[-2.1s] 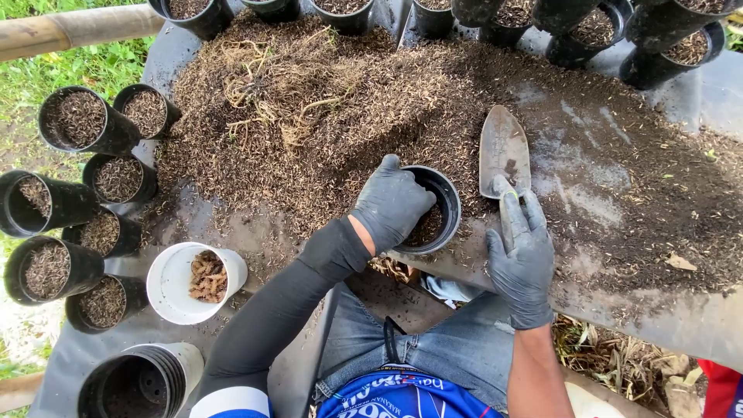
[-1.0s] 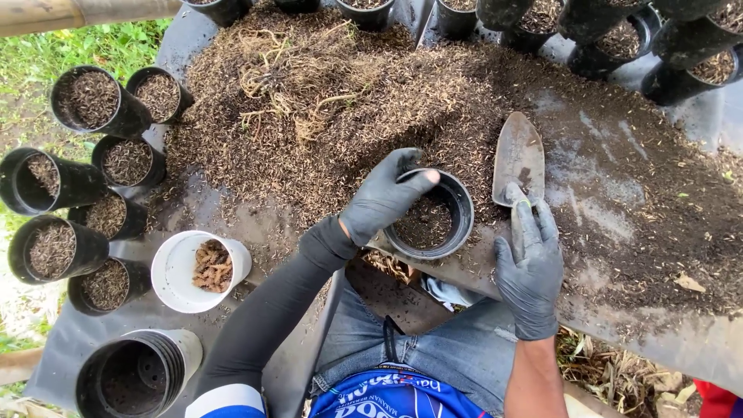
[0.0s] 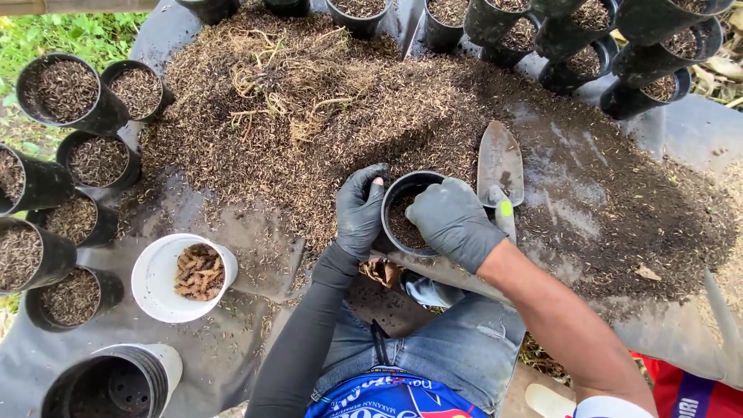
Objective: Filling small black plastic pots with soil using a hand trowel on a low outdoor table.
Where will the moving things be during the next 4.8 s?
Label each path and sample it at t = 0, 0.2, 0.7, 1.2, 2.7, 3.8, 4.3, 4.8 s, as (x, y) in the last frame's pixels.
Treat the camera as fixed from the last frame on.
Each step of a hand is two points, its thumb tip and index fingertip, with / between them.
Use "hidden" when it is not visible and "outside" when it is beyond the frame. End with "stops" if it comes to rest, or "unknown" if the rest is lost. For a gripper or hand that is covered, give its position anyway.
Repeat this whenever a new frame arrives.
right hand: (423, 210)/(429, 221) (423, 211)/(430, 218) (422, 209)/(430, 221) (415, 241)/(406, 223) (424, 224)/(420, 239) (435, 199)/(439, 204) (430, 206)/(432, 207) (428, 210)/(432, 213)

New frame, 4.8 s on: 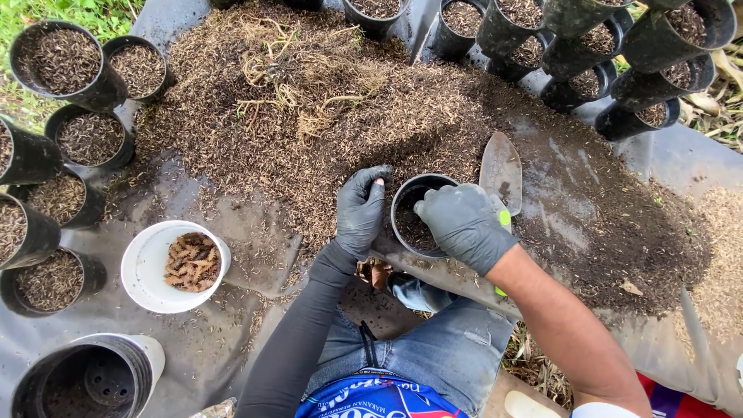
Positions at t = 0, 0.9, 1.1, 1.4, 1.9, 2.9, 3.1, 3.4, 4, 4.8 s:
right hand: (430, 214)/(433, 217) (433, 212)/(433, 220) (432, 214)/(430, 223) (432, 213)/(431, 222) (430, 212)/(431, 220) (409, 214)/(415, 212) (430, 204)/(433, 204) (424, 233)/(431, 221) (429, 218)/(434, 217) (451, 203)/(458, 204)

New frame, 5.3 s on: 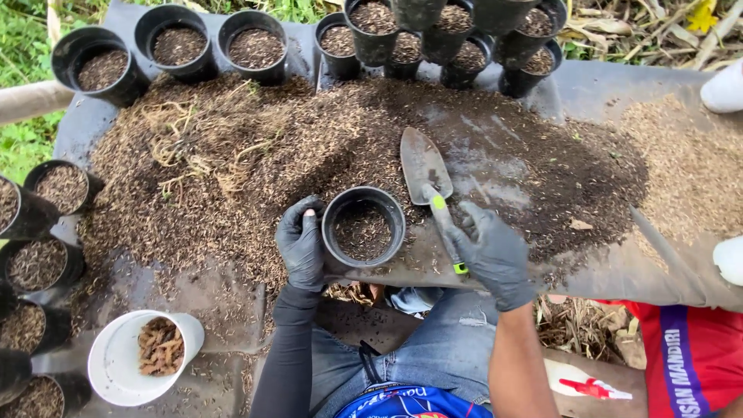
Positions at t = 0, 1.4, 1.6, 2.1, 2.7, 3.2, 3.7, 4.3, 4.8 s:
metal hand trowel with grey and green handle: (435, 196) (444, 191) (444, 190) (444, 191) (504, 236) (455, 212) (448, 202) (489, 199) (469, 198)
right hand: (445, 233)/(457, 210) (452, 233)/(464, 222) (452, 233)/(465, 222) (457, 232)/(472, 218) (572, 255)/(586, 239) (448, 211)/(463, 198) (437, 201)/(447, 193) (494, 191)/(492, 183) (468, 202)/(460, 203)

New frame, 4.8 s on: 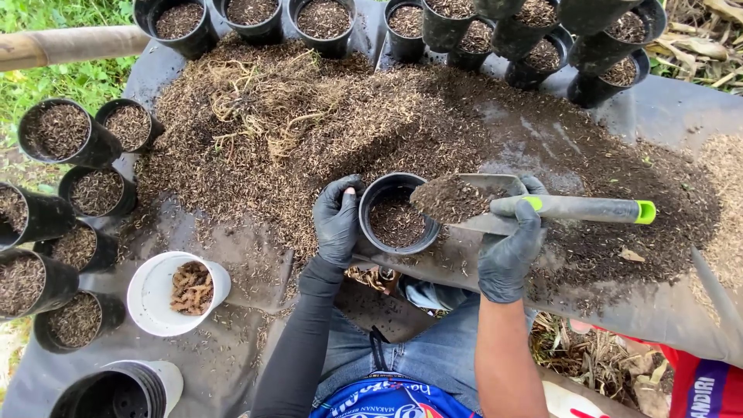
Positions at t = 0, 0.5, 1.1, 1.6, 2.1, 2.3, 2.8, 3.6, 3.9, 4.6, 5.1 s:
metal hand trowel with grey and green handle: (518, 206) (498, 200) (539, 205) (553, 213) (511, 203) (516, 197) (548, 202) (581, 209) (549, 212) (517, 207) (521, 204)
right hand: (516, 210)/(506, 209) (483, 203)/(500, 183) (526, 205)/(550, 180) (529, 218)/(551, 194) (492, 202)/(509, 178) (497, 197)/(511, 176) (526, 205)/(542, 180) (571, 201)/(587, 179) (530, 199)/(554, 186) (520, 208)/(523, 193) (529, 200)/(525, 186)

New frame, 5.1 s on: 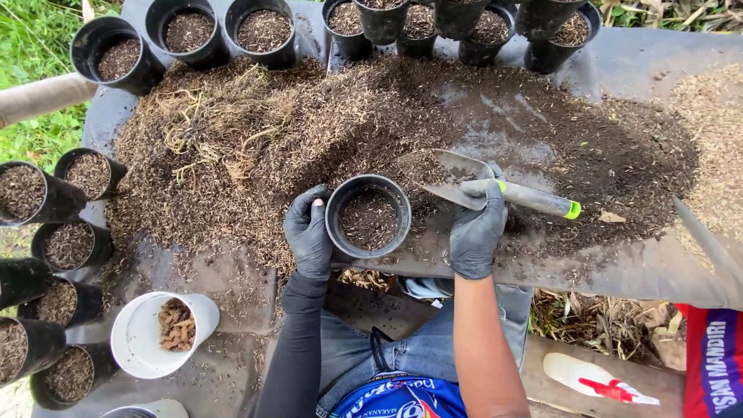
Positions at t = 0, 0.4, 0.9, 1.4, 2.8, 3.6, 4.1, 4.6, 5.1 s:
metal hand trowel with grey and green handle: (490, 186) (488, 187) (486, 187) (482, 188) (520, 195) (473, 199) (480, 203) (519, 210) (494, 205)
right hand: (497, 180)/(491, 166) (494, 185)/(493, 171) (488, 179)/(476, 181) (477, 187)/(472, 195) (517, 191)/(498, 207) (463, 202)/(472, 185) (467, 207)/(486, 183) (522, 208)/(516, 193) (469, 204)/(485, 183)

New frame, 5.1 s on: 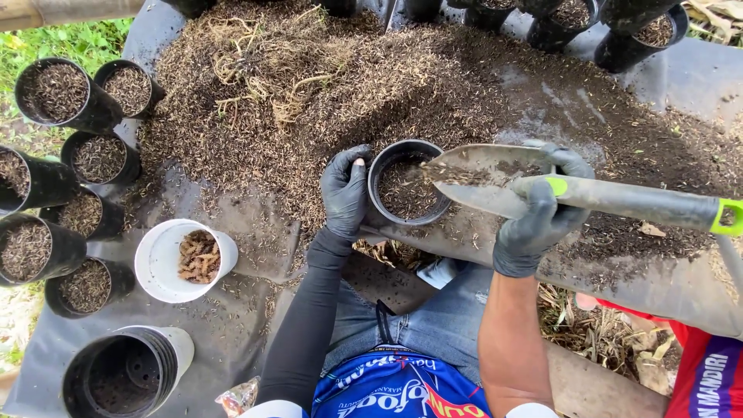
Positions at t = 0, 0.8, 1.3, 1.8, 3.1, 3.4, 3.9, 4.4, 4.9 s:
metal hand trowel with grey and green handle: (555, 187) (597, 188) (517, 163) (549, 172) (561, 190) (587, 186) (516, 165) (542, 161) (523, 170)
right hand: (528, 182)/(551, 163) (585, 167)/(611, 172) (499, 156)/(509, 136) (561, 169)/(562, 147) (543, 180)/(564, 161) (585, 171)/(608, 148) (508, 154)/(515, 137) (556, 149)/(552, 128) (520, 162)/(523, 131)

